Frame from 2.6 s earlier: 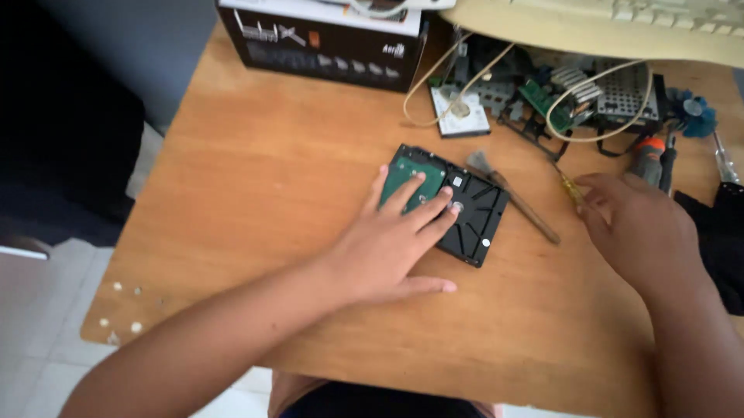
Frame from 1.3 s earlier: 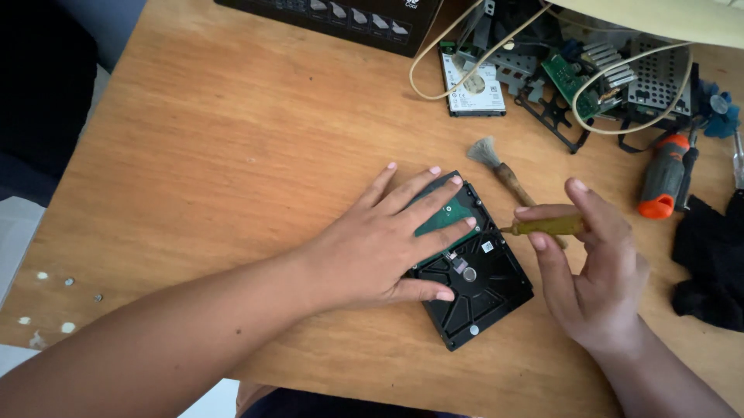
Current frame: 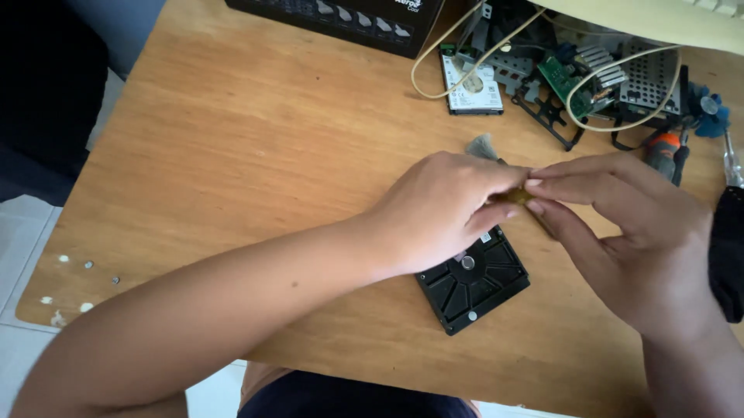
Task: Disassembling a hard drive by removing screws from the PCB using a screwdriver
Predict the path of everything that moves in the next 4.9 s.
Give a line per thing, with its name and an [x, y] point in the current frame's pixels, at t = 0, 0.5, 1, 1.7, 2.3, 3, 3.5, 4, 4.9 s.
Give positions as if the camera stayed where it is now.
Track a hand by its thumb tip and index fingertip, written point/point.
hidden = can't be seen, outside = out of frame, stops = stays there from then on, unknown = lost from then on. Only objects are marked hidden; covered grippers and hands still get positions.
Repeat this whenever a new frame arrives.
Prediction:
small yellow screwdriver: [514, 196] [517, 202] [511, 212] [513, 207] [517, 203] [511, 215] [514, 212] [516, 204] [538, 212]
left hand: [520, 220]/[512, 208] [517, 219]/[514, 209] [495, 232]/[506, 174] [441, 226]/[444, 164] stops
right hand: [531, 203]/[535, 186] [532, 215]/[538, 184] [527, 214]/[530, 188] [541, 196]/[556, 183] [522, 210]/[540, 174] [513, 219]/[534, 199] [522, 215]/[545, 200] [523, 212]/[538, 184] [518, 213]/[514, 209]

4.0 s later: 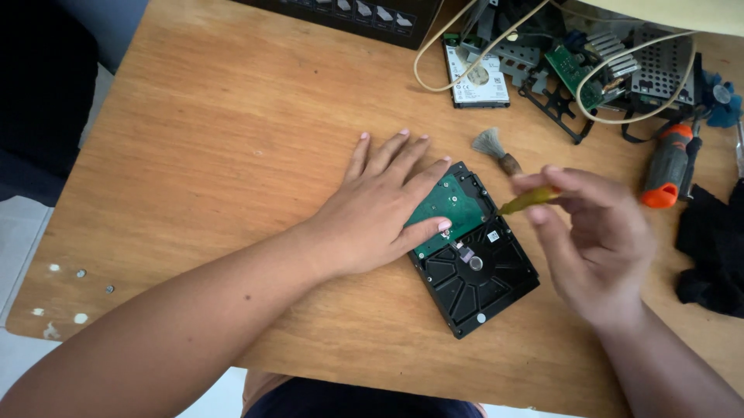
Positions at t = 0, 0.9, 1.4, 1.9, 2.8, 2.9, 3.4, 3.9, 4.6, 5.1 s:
black hard drive with green circuit board: [470, 251] [469, 252] [469, 252] [470, 262] stops
small yellow screwdriver: [525, 201] [546, 208] [553, 197] [599, 200] [520, 215] [518, 213] [519, 211] [519, 211] [519, 205] [513, 205]
wooden-handled brush: [515, 173] [517, 177] [551, 156] [564, 157] stops
left hand: [446, 225]/[448, 161] [445, 227]/[450, 165] [460, 260]/[448, 161] [440, 268]/[467, 189] [441, 271]/[465, 216] stops
right hand: [533, 209]/[549, 180] [525, 209]/[521, 205] [538, 194]/[542, 191] [635, 176]/[601, 167] [550, 206]/[530, 198] [544, 200]/[527, 193] [541, 201]/[525, 194] [541, 201]/[526, 195] [524, 209]/[553, 195] [524, 198]/[551, 191]

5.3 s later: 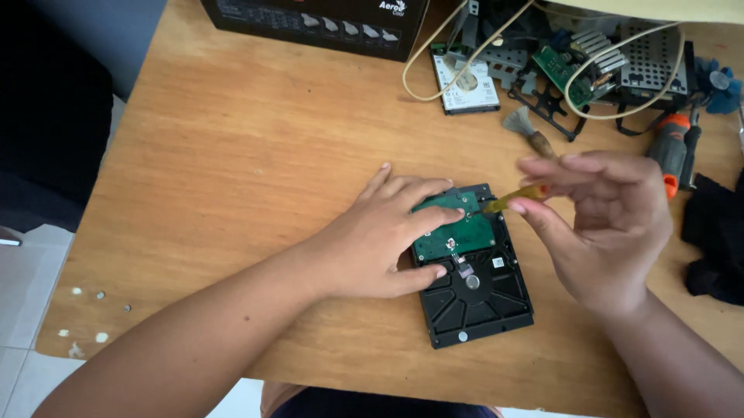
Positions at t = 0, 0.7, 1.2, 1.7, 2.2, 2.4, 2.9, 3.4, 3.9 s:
small yellow screwdriver: [510, 201] [495, 206] [505, 202] [509, 198] [509, 200] [509, 201] [511, 199] [504, 199] [551, 196]
right hand: [508, 208]/[563, 168] [496, 215]/[517, 203] [506, 209]/[539, 193] [528, 194]/[549, 191] [509, 198]/[544, 187] [507, 205]/[543, 192] [512, 204]/[537, 182] [497, 204]/[519, 182] [546, 207]/[527, 175]

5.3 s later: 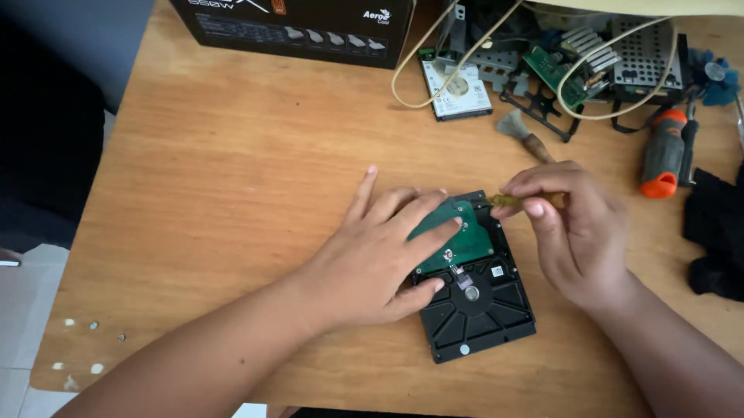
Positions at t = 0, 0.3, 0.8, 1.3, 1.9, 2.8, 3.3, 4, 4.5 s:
small yellow screwdriver: [510, 201] [504, 205] [496, 196] [481, 185] [480, 182] [480, 185] [490, 184] [476, 189] [485, 186]
right hand: [541, 199]/[527, 191] [535, 194]/[521, 192] [497, 197]/[493, 183] [495, 193]/[492, 159] [503, 187]/[491, 162] [494, 201]/[492, 169] [482, 197]/[504, 169] [483, 195]/[486, 172] [470, 206]/[487, 187]

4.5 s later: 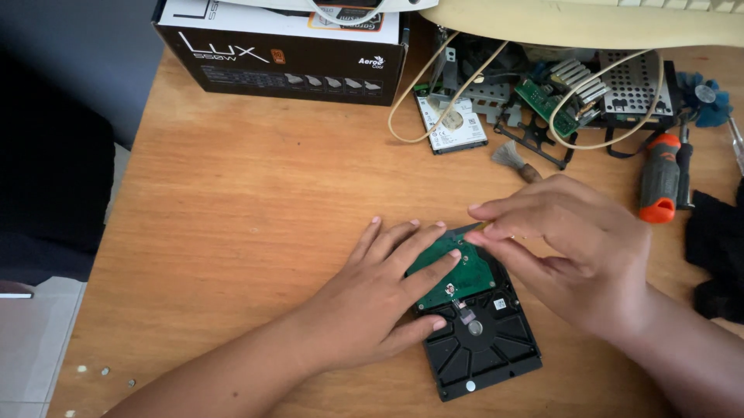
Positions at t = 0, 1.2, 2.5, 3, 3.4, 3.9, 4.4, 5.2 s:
small yellow screwdriver: [480, 229] [474, 239] hidden hidden [495, 246] [434, 259] [421, 255] [415, 259]
left hand: [443, 323]/[456, 259] [442, 323]/[457, 257] [442, 323]/[456, 255] [417, 291]/[426, 236] [398, 266]/[415, 244] [405, 254]/[413, 245] [387, 243]/[411, 231] [430, 274]/[431, 250]
right hand: [467, 247]/[482, 230] [458, 249]/[485, 233] [457, 245]/[446, 236] [525, 228]/[517, 233] [504, 256]/[500, 213] [448, 263]/[443, 237] [406, 267]/[395, 229] [430, 265]/[428, 265]

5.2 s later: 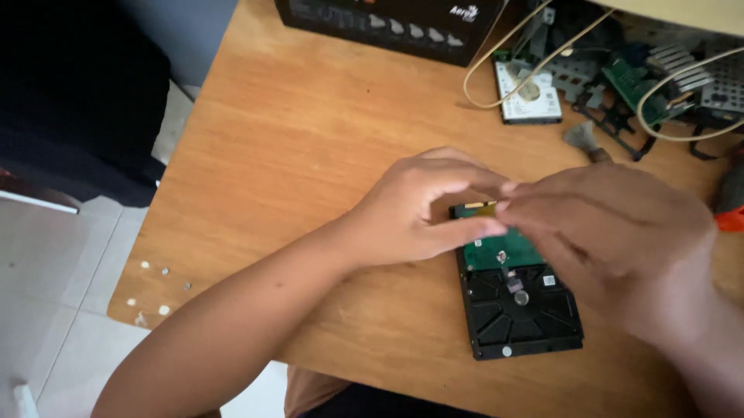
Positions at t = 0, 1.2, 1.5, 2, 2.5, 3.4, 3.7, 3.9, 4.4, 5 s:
small yellow screwdriver: [487, 211] [490, 215] [485, 212] [493, 204] [501, 197] hidden hidden hidden [608, 244] [537, 246]
left hand: [500, 229]/[502, 207] [493, 239]/[487, 220] [494, 233]/[481, 215] [490, 230]/[477, 211] [495, 226]/[479, 202] [432, 142]/[464, 141] [436, 156]/[466, 159] [446, 178]/[468, 177] [465, 276]/[495, 189] [471, 301]/[504, 213]
right hand: [503, 219]/[505, 216] [492, 233]/[503, 205] [492, 231]/[494, 205] [495, 216]/[484, 201] [478, 223]/[482, 173] [479, 223]/[465, 209] [470, 218]/[483, 226] [565, 209]/[571, 216] [619, 215]/[575, 195] [540, 246]/[532, 212]

